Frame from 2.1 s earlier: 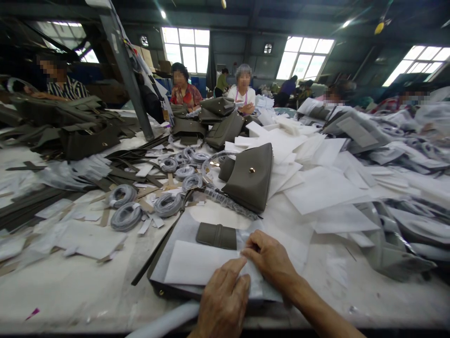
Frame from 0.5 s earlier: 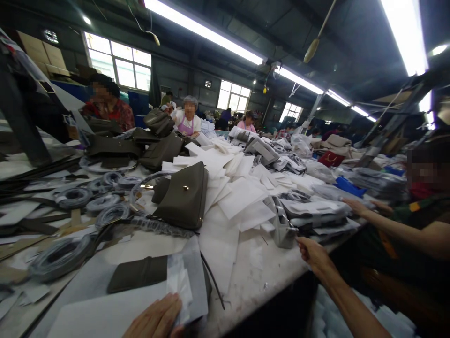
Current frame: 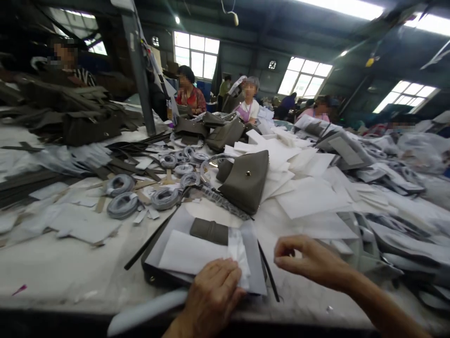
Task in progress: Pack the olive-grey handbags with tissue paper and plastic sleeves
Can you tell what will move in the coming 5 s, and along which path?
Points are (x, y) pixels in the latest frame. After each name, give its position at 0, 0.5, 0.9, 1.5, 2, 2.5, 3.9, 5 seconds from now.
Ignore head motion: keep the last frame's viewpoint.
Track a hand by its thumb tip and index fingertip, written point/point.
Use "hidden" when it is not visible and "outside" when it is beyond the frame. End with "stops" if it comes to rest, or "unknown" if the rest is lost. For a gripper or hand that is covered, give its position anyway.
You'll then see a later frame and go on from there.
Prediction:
translucent tissue paper strip: (238, 253) (238, 253) (238, 253) (237, 245) (237, 244) (231, 241) (234, 245) (236, 242)
left hand: (242, 287)/(246, 271) (243, 291)/(242, 271) (243, 290)/(244, 275) (222, 299)/(230, 281) (162, 286)/(181, 255) (163, 296)/(168, 272) (163, 296)/(173, 271) (153, 294)/(174, 265)
right hand: (282, 260)/(282, 268) (239, 244)/(233, 235) (231, 223)/(229, 219) (220, 276)/(213, 248) (216, 287)/(210, 248) (199, 282)/(183, 256) (189, 281)/(171, 267) (174, 296)/(173, 261)

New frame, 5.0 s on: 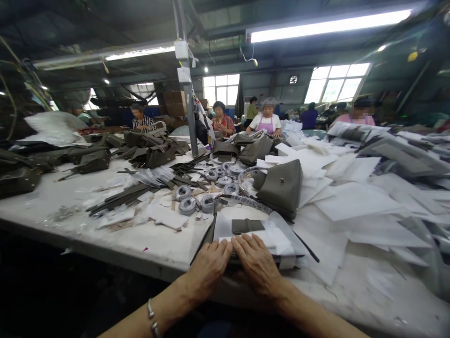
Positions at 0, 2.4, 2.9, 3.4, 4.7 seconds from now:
olive-grey handbag with white padding: (247, 238) (238, 239) (243, 242) (250, 228) (249, 231)
translucent tissue paper strip: hidden (401, 266) (323, 308) hidden (238, 275)
translucent tissue paper strip: (278, 238) (269, 242) (272, 242) (273, 225) (273, 226)
right hand: (233, 270)/(231, 241) (389, 271)/(387, 280) (323, 303)/(327, 308) unknown

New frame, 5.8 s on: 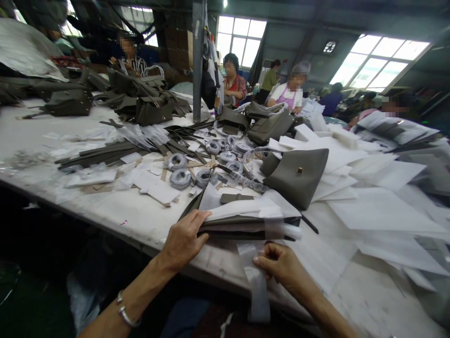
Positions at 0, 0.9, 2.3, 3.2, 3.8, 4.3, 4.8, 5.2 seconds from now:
olive-grey handbag with white padding: (243, 216) (237, 213) (240, 192) (250, 221) (237, 226) stops
translucent tissue paper strip: (256, 280) (336, 272) (256, 254) (233, 271) (225, 191) (223, 196) (220, 194) (219, 191)
translucent tissue paper strip: (272, 218) (263, 214) (260, 188) (275, 222) (276, 227) stops
left hand: (201, 230)/(211, 214) (206, 227)/(212, 212) (202, 220)/(204, 204) (211, 239)/(223, 229) (205, 244)/(219, 233) (205, 247)/(219, 234) (203, 245)/(218, 233) (203, 244)/(217, 233)
right hand: (254, 257)/(264, 263) (403, 231)/(402, 237) (256, 204)/(255, 199) (247, 284)/(239, 278) (220, 188)/(226, 191) (224, 180)/(230, 182) (222, 189)/(226, 191) (221, 189)/(225, 187)

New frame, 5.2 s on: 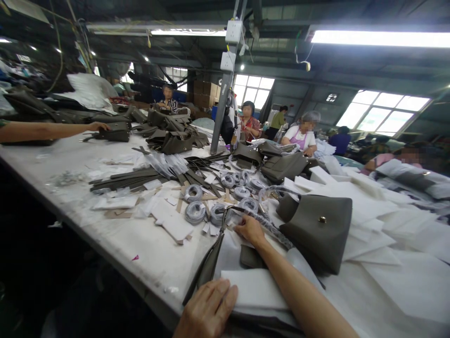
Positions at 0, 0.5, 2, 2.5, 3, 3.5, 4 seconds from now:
translucent tissue paper strip: (234, 230) (244, 215) (240, 289) outside outside (252, 300) (246, 285)
left hand: (221, 302)/(236, 289) (223, 305)/(236, 290) (227, 317)/(242, 298) (242, 323)/(254, 305) (235, 322)/(249, 302) (239, 313)/(250, 315) (241, 289)/(243, 293)
right hand: (236, 228)/(241, 226) (241, 201)/(244, 206) outside outside outside (262, 315)/(253, 324) (252, 278)/(256, 283)

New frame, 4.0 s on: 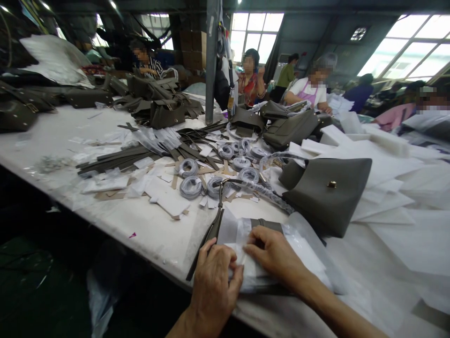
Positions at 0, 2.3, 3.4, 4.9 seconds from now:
translucent tissue paper strip: (243, 253) (244, 240) (244, 240) hidden
left hand: (237, 260)/(239, 264) (251, 288)/(259, 274) (256, 290)/(255, 265) unknown
right hand: (250, 247)/(253, 252) outside (244, 231)/(234, 206) unknown

